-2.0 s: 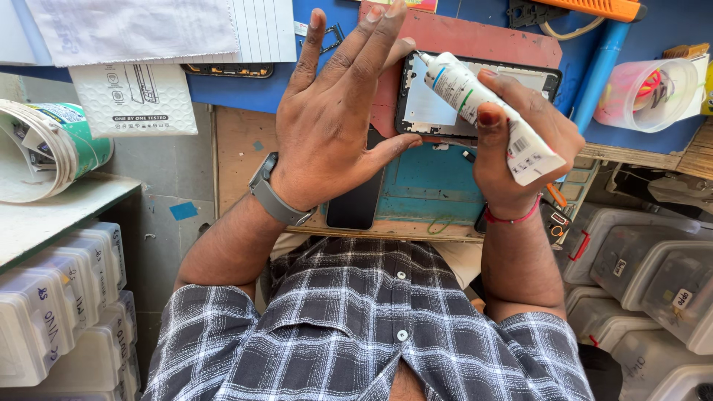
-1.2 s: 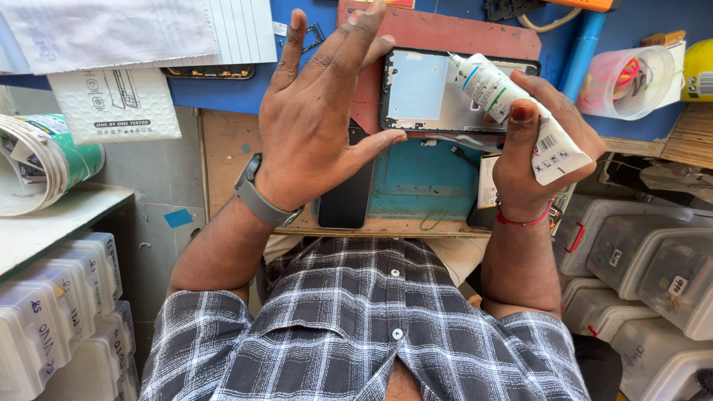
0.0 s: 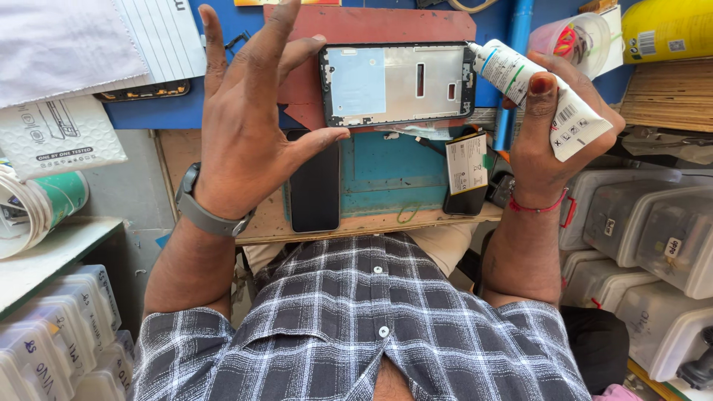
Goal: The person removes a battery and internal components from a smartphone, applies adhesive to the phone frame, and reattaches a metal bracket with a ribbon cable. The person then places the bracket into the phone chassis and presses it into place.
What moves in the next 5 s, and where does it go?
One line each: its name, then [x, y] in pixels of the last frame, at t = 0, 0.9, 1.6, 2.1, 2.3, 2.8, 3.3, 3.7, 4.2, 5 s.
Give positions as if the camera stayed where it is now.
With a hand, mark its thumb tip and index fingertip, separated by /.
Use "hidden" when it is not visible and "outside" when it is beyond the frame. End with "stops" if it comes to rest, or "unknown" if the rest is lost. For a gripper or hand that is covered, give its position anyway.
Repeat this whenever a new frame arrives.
white T-7000 glue tube: [539, 95] [532, 118] [452, 90] [452, 93] [451, 94] [458, 103] [454, 91] [455, 96] [456, 99] [460, 111]
black phone frame with silver interior: [398, 84] [420, 59] [345, 89] [337, 90] [336, 90] [339, 97] [342, 100] stops
left hand: [342, 138]/[276, 19] [354, 114]/[330, 8] [329, 150]/[199, 50] [329, 150]/[192, 39] [328, 151]/[191, 45] [333, 153]/[203, 48] [335, 156]/[213, 66] [334, 156]/[213, 69] [338, 158]/[218, 73] [337, 160]/[233, 63]
right hand: [537, 77]/[536, 56] [537, 97]/[539, 81] [449, 83]/[450, 56] [445, 83]/[446, 58] [444, 84]/[446, 59] [451, 93]/[450, 69] [446, 83]/[447, 58] [449, 87]/[447, 60] [450, 90]/[447, 63] [451, 101]/[449, 78]

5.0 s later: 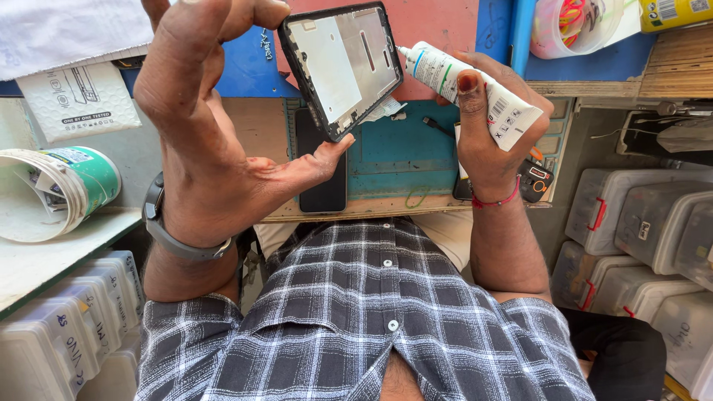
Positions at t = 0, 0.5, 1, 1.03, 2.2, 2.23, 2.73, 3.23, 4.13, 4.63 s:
white T-7000 glue tube: [472, 91] [474, 109] [471, 119] [471, 121] [464, 203] [464, 205] [462, 232] [484, 220] [538, 195] [492, 194]
black phone frame with silver interior: [343, 67] [362, 92] [393, 122] [394, 123] [385, 139] [385, 139] [384, 140] [378, 135] [376, 90] [403, 30]
left hand: [342, 136]/[222, 4] [353, 171]/[296, 114] [389, 201]/[404, 266] [390, 203]/[408, 271] [388, 190]/[405, 258] [386, 190]/[404, 257] [379, 191]/[400, 258] [383, 188]/[383, 246] [341, 146]/[255, 98] [333, 136]/[289, 64]
right hand: [462, 80]/[461, 59] [466, 96]/[463, 79] [464, 105]/[459, 91] [464, 107]/[459, 92] [461, 189]/[458, 174] [461, 192]/[459, 177] [455, 218]/[452, 203] [492, 211]/[468, 203] [575, 200]/[529, 197] [511, 202]/[485, 183]

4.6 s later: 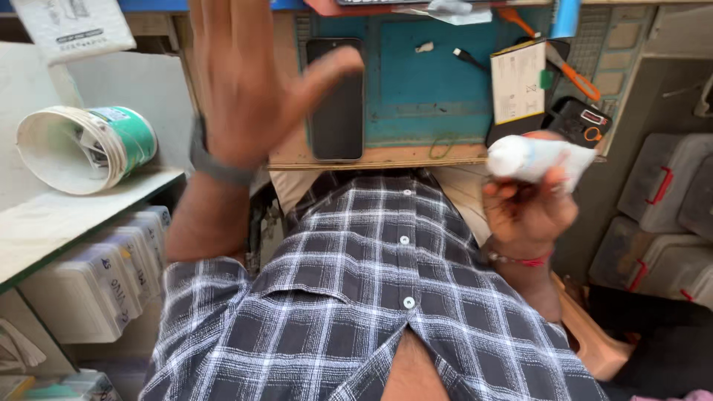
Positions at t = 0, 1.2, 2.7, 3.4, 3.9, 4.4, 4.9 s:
white T-7000 glue tube: [537, 160] [402, 211] [415, 207] [422, 129] [420, 136] stops
metal-backed display panel with orange ribbon cable: hidden hidden hidden outside outside [386, 208] [442, 271]
small white glue cap: hidden [469, 157] [447, 159] [474, 100] stops
left hand: [342, 75]/outside [419, 225]/[418, 205] [438, 219]/[421, 196] [405, 144]/[392, 104] [336, 130]/[336, 111] [376, 148]/[429, 182] [426, 292]/[477, 228]
right hand: [560, 170]/[529, 147] [483, 200]/[481, 179] [454, 194]/[457, 180] outside outside [450, 212]/[435, 212] [511, 236]/[545, 245]

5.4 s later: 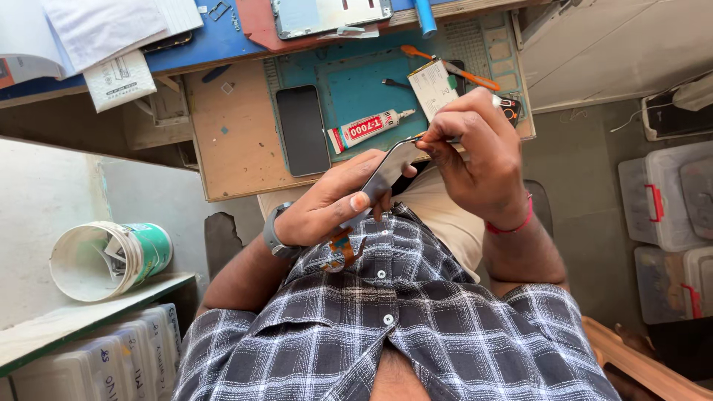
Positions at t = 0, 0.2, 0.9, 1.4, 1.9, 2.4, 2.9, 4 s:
metal-backed display panel with orange ribbon cable: [377, 186] [363, 164] [272, 149] [351, 208] [364, 227] [361, 232] stops
left hand: [363, 198]/[402, 153] [332, 173]/[383, 131] [320, 224]/[259, 93] [386, 214]/[329, 201] [361, 201]/[371, 146] [361, 206]/[372, 147] [362, 205]/[367, 140] [377, 223]/[324, 106]
right hand: [421, 137]/[435, 132] [414, 150]/[434, 148] [391, 210]/[400, 197] [391, 167]/[381, 134] [383, 186]/[400, 161] [376, 181]/[371, 175] [377, 188]/[375, 185] [376, 165]/[373, 125]

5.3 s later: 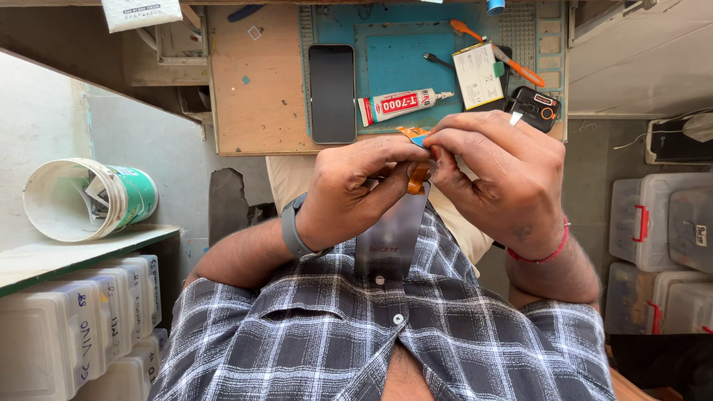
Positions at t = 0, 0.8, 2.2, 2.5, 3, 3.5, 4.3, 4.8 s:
metal-backed display panel with orange ribbon cable: [391, 226] [383, 218] [391, 199] [392, 202] [393, 208] [391, 210] [386, 211] [384, 209]
left hand: [407, 168]/[422, 152] [380, 155]/[386, 136] [390, 176]/[401, 138] [387, 190]/[400, 154] [384, 196]/[399, 163] [381, 199]/[396, 164] [374, 199]/[391, 168] [368, 195]/[386, 166]
right hand: [434, 149]/[438, 139] [461, 140]/[480, 125] [424, 152]/[418, 124] [414, 205]/[436, 201] [406, 215]/[404, 206] [400, 216]/[395, 211] [395, 217]/[389, 209] [393, 217]/[385, 205]

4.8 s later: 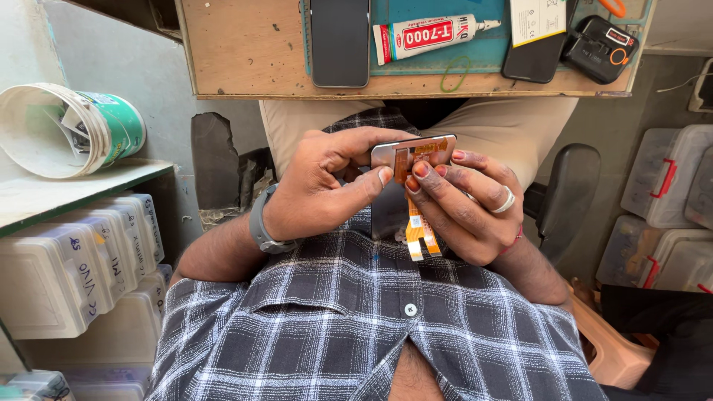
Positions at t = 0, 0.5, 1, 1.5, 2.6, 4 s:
left hand: [384, 171]/[410, 136] [394, 145]/[403, 138] [418, 136]/[412, 132] [412, 133]/[414, 121] [419, 144]/[418, 118] [422, 143]/[425, 120]
right hand: [412, 195]/[405, 183] [405, 186]/[399, 173] [407, 188]/[400, 173] [421, 158]/[416, 148] [423, 168]/[453, 172] [427, 159]/[452, 159]

